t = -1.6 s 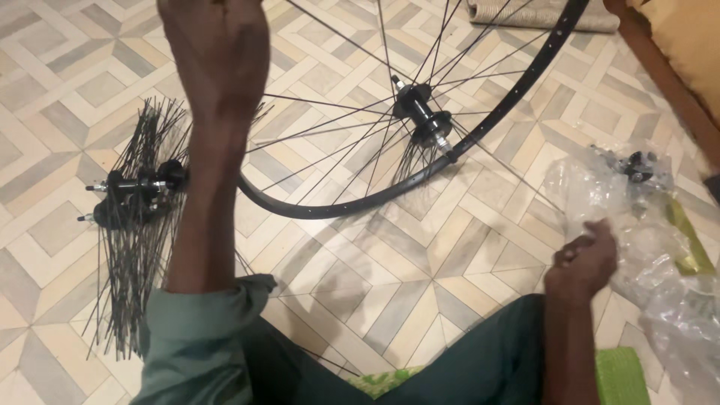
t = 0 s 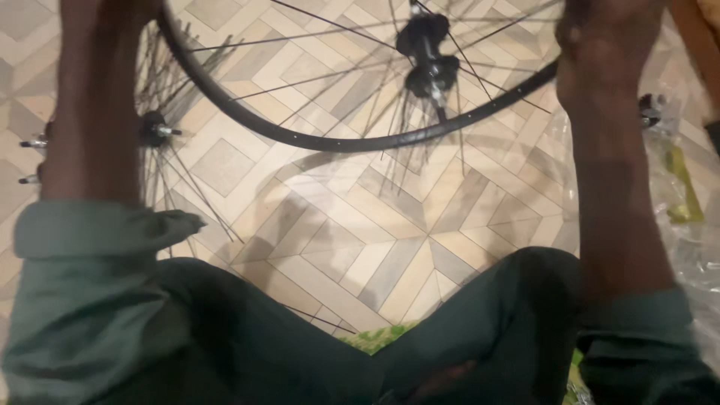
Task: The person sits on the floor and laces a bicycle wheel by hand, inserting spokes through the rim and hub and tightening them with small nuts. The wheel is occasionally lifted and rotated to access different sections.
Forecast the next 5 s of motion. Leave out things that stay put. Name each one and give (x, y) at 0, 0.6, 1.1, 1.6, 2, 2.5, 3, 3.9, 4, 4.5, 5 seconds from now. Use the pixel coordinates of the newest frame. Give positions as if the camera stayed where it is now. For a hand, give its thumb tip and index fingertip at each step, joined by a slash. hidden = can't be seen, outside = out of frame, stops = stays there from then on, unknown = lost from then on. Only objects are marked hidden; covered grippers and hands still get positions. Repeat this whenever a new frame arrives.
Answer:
black spoked bicycle wheel: (416, 39) (424, 34) (414, 26) (420, 28) (446, 11) (392, 143) (388, 139) (371, 140) (371, 140) (374, 139) (368, 141)
right hand: outside/(585, 4) (447, 107)/(447, 64) (422, 106)/(423, 92) (435, 96)/(453, 90) (445, 76)/(458, 76) (387, 122)/(401, 133) (363, 126)/(365, 132) (399, 206)/(407, 210) (430, 213)/(437, 220) (424, 196)/(427, 219) (413, 193)/(397, 191)

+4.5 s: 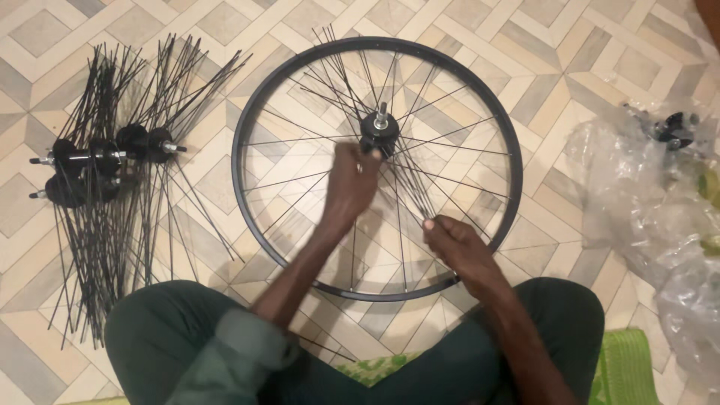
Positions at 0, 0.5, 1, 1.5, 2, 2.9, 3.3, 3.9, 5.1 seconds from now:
black spoked bicycle wheel: (378, 161) (373, 162) (372, 161) (373, 160) (375, 159) (372, 160) (374, 159) (371, 156) (355, 143)
left hand: (376, 152)/(363, 152) (393, 177)/(389, 181) (365, 150)/(351, 128) (394, 179)/(382, 156) (348, 159)/(359, 151) (423, 194)/(439, 194) (437, 173)/(444, 170) (467, 191)/(433, 189) (445, 220)/(457, 206)
right hand: (429, 223)/(432, 247) (418, 218)/(402, 215) (413, 221)/(406, 220) (410, 226)/(410, 222) (413, 225)/(419, 218) (471, 217)/(469, 215) (502, 204)/(487, 217) (504, 211)/(514, 225) (490, 199)/(489, 224)

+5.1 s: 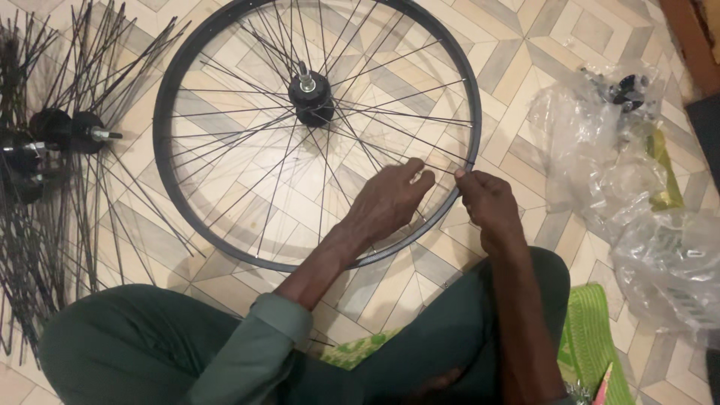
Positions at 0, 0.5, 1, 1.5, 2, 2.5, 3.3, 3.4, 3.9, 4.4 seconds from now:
black spoked bicycle wheel: (316, 119) (312, 132) (297, 131) stops
left hand: (417, 195)/(428, 181) (446, 200)/(446, 199) (439, 186)/(446, 187) (434, 185)/(433, 173) (434, 182)/(433, 170) (431, 183)/(431, 173) (432, 183)/(431, 173) (430, 184)/(430, 173) (428, 185)/(428, 175) (436, 186)/(431, 171)
right hand: (459, 171)/(460, 196) (471, 171)/(471, 191) (488, 207)/(480, 197) (473, 201)/(471, 195) (473, 206)/(472, 201) (480, 197)/(469, 199) (453, 202)/(460, 197) (455, 199)/(463, 194) (451, 208)/(459, 201) (454, 201)/(456, 193)

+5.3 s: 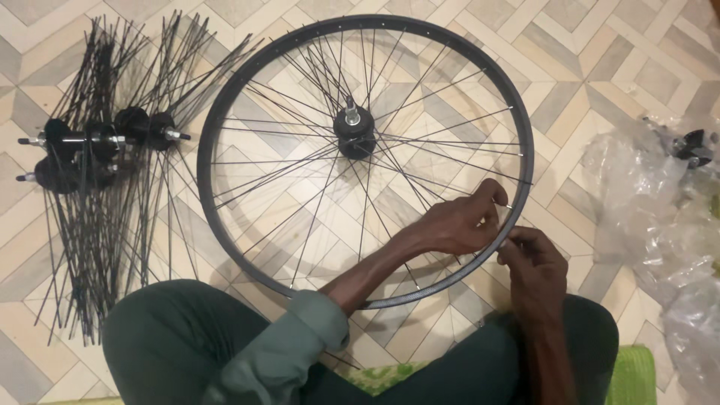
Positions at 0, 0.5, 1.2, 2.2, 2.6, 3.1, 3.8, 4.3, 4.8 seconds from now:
left hand: (500, 233)/(498, 206) (502, 239)/(498, 202) (487, 253)/(471, 238) (470, 242)/(472, 240) (463, 240)/(470, 239) (465, 246)/(473, 242) (463, 248)/(470, 239) (470, 253)/(472, 237) (468, 248)/(471, 243)
right hand: (504, 244)/(506, 235) (502, 251)/(502, 241) (492, 241)/(496, 234) (512, 267)/(501, 257) (503, 267)/(501, 258) (484, 267)/(486, 256) (470, 268)/(475, 264) stops

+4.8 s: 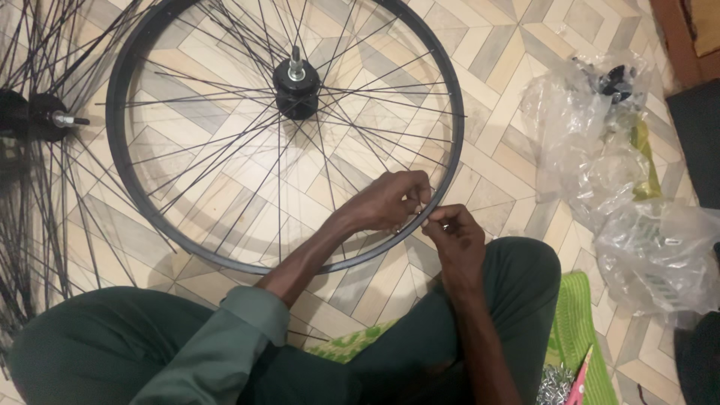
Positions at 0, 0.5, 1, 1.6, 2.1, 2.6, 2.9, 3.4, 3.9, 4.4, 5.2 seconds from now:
left hand: (420, 207)/(422, 201) (422, 206)/(416, 202) (419, 207)/(421, 197) (423, 209)/(425, 187) (423, 202)/(426, 188) (421, 207)/(427, 181) (425, 205)/(429, 178) (419, 207)/(428, 178) (416, 212)/(427, 174) (404, 219)/(391, 210) (391, 235)/(399, 222)
right hand: (425, 222)/(432, 218) (427, 223)/(435, 218) (428, 218)/(435, 208) (421, 222)/(427, 212) (419, 224)/(426, 212) (424, 226)/(432, 215) (426, 227)/(431, 214) (420, 223)/(426, 217) (419, 224)/(425, 219) (435, 193)/(437, 189) (430, 204)/(435, 192)

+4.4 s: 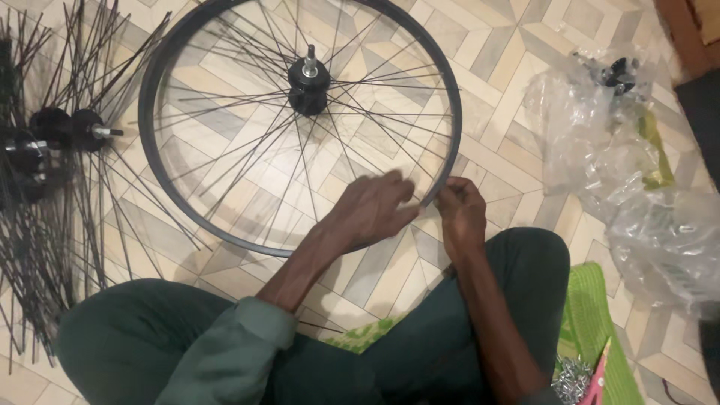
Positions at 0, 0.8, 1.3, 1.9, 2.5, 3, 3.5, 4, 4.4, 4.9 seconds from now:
left hand: (410, 211)/(398, 203) (399, 227)/(406, 215) (418, 222)/(418, 214) (296, 123)/(283, 99) (312, 126)/(302, 114) (350, 121)/(347, 135) (310, 112)/(332, 125) (389, 149)/(351, 153) (403, 150)/(361, 143) (430, 183)/(432, 178)
right hand: (441, 188)/(443, 184) (436, 198)/(441, 186) (445, 196)/(446, 189) (439, 200)/(425, 199) (426, 195)/(424, 199) (428, 196)/(425, 198) (429, 195)/(424, 198) (446, 189)/(425, 196) (449, 189)/(424, 197) (437, 210)/(427, 199)

